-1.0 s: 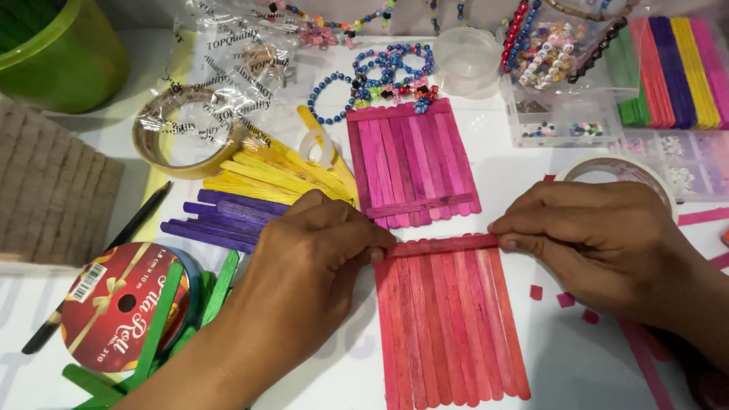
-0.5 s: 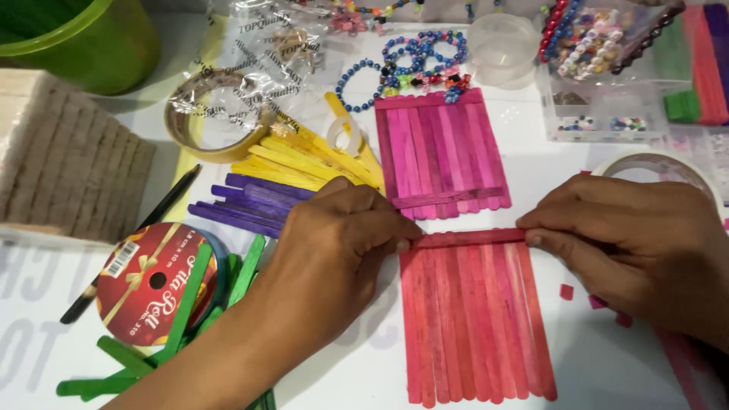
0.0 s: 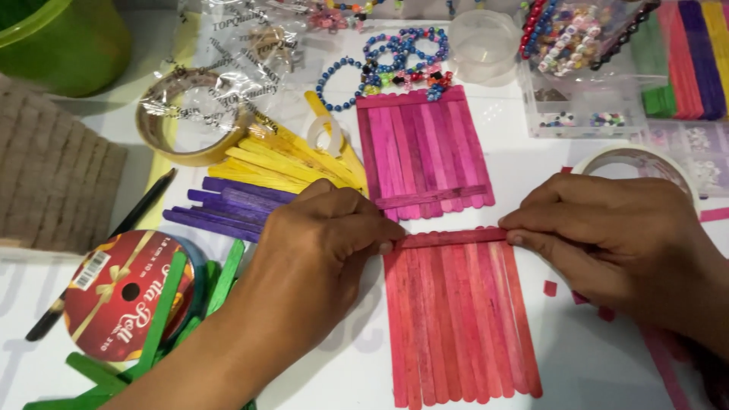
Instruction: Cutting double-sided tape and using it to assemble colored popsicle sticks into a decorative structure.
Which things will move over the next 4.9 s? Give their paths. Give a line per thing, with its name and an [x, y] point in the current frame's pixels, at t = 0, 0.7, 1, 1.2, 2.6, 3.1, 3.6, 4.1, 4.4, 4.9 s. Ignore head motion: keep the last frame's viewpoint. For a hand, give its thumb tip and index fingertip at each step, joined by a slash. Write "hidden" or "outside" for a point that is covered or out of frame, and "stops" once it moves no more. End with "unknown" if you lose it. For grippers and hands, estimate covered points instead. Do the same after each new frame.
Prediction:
right hand: [518, 232]/[510, 230] [518, 231]/[497, 220] [519, 231]/[506, 230] stops

